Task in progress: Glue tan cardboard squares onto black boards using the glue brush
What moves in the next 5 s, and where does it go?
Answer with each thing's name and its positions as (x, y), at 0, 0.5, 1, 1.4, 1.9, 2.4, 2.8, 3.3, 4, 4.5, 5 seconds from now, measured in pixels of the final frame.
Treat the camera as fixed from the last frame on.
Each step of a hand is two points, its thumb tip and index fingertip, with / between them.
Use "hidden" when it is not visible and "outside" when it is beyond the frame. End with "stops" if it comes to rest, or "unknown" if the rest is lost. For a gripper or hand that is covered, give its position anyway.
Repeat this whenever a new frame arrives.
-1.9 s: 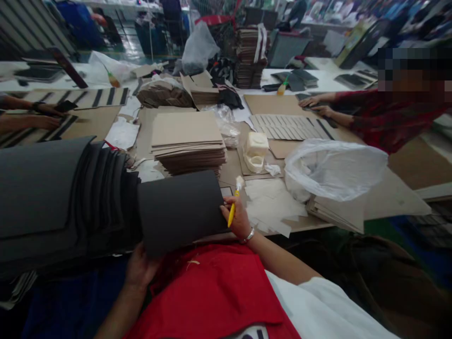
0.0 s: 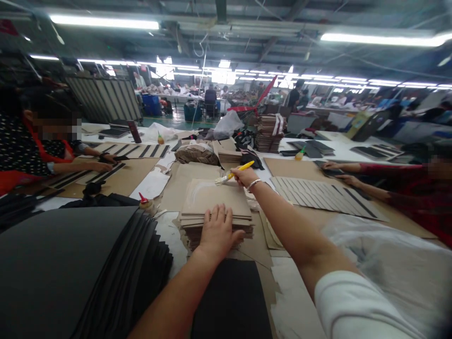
yellow-handled glue brush: (235, 172) (265, 224) (284, 226) (305, 293) (274, 292) (265, 290) (262, 282) (262, 279) (260, 273) (245, 276) (260, 267)
tan cardboard square: (215, 197) (215, 197) (217, 202) (232, 252) (230, 295) (228, 295) (227, 290) (227, 291) (227, 289) (225, 290) (229, 291)
left hand: (242, 230)/(231, 210) (243, 223)/(228, 211) (232, 216)/(229, 214) outside/(218, 302) (198, 307)/(195, 315) (200, 300)/(199, 304) (199, 293)/(198, 301) (201, 294)/(197, 302) (200, 293)/(197, 300) (223, 290)/(224, 278) (231, 306)/(232, 291)
right hand: (231, 169)/(234, 173) (258, 229)/(252, 224) (280, 225)/(271, 216) (283, 286)/(291, 279) (264, 292)/(266, 287) (258, 288)/(259, 284) (255, 281)/(256, 277) (254, 280)/(255, 278) (253, 279)/(255, 274) (242, 284)/(237, 275) (255, 260)/(248, 261)

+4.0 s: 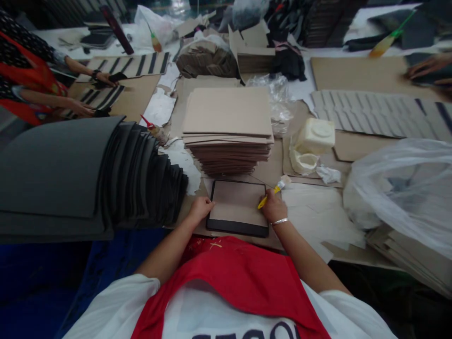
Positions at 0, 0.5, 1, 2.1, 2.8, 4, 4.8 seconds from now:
yellow-handled glue brush: (272, 193) (257, 195) (272, 187) (303, 204) (307, 203) (288, 205) (271, 185)
translucent white strip: hidden hidden hidden hidden hidden (250, 216) (238, 188)
left hand: (214, 203)/(212, 207) (234, 202)/(236, 195) (240, 213)/(243, 204) (241, 215)/(243, 206) (241, 215)/(241, 204) (248, 219)/(242, 216) (221, 186)/(218, 190)
right hand: (264, 197)/(267, 194) (252, 200)/(249, 194) (268, 181)/(261, 182) (300, 208)/(297, 202) (298, 207)/(300, 201) (275, 204)/(281, 202) (260, 189)/(263, 185)

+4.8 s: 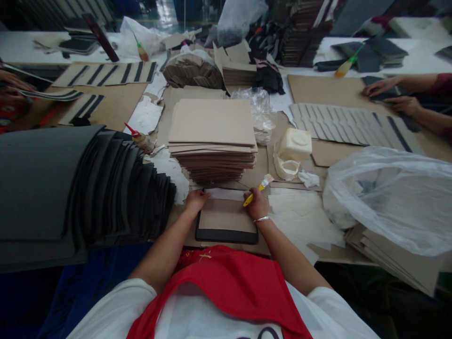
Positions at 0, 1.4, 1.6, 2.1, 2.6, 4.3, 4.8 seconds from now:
yellow-handled glue brush: (257, 191) (309, 207) (303, 207) (367, 195) (438, 209) (258, 192) hidden
translucent white strip: hidden (268, 211) (267, 223) (299, 211) (338, 195) (227, 196) (230, 198)
left hand: (209, 194)/(206, 198) (220, 203)/(220, 190) (232, 211)/(240, 194) (257, 220)/(257, 223) (292, 214)/(287, 191) (206, 193)/(205, 194) (251, 217)/(251, 200)
right hand: (247, 195)/(250, 191) (300, 207)/(299, 204) (294, 206)/(294, 204) (344, 197)/(343, 193) (399, 206)/(408, 197) (249, 196)/(252, 190) unknown

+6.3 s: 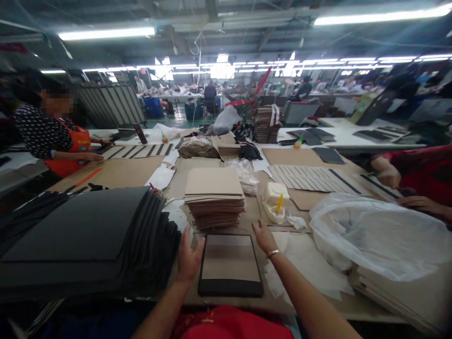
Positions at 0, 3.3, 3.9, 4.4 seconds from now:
bundle of tan cardboard squares: (214, 188) outside (446, 281) (440, 274)
right hand: (250, 233)/(250, 222) outside outside (407, 313)/(392, 312)

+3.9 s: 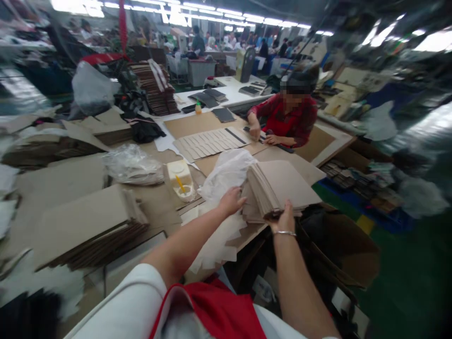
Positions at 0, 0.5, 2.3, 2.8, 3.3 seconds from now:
black board: (134, 259) (134, 259) (134, 259) (138, 284) (144, 285)
tan cardboard square: (134, 262) (134, 262) (134, 262) (138, 275) (144, 274)
translucent white strip: (142, 247) (142, 247) (142, 247) (139, 253) (132, 258)
bundle of tan cardboard squares: (281, 187) (264, 191) stops
stack of tan cardboard squares: (88, 226) (88, 226) (93, 218) (84, 224) (84, 224)
tan cardboard square: (83, 217) (83, 217) (90, 208) (82, 212) (82, 212)
left hand: (249, 199)/(247, 191) (130, 277)/(130, 266) unknown
right hand: (290, 201)/(285, 204) (259, 229)/(255, 231) (149, 214)/(151, 216) (163, 264)/(167, 246) (175, 211)/(179, 204)

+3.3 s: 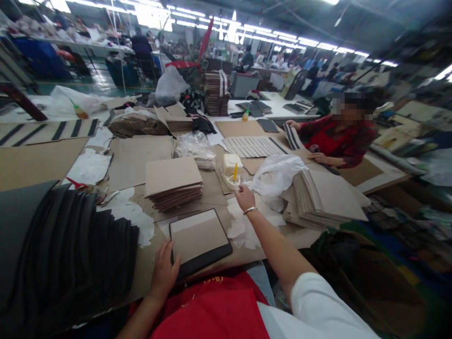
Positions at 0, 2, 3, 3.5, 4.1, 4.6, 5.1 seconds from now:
yellow-handled glue brush: (235, 174) (257, 175) (198, 166) (74, 211) (225, 207) (225, 229) (222, 171)
black board: (18, 240) (18, 240) (18, 240) outside (176, 224) (198, 241) (200, 238)
left hand: (179, 253)/(176, 240) (164, 202)/(159, 193) outside outside (139, 252)/(136, 253) (174, 252)/(172, 258) (189, 206)/(186, 193)
right hand: (234, 192)/(236, 188) (252, 171)/(252, 175) (194, 162)/(189, 155) (39, 228)/(56, 214) (213, 207)/(216, 204) (219, 231)/(221, 230) (219, 169)/(213, 170)

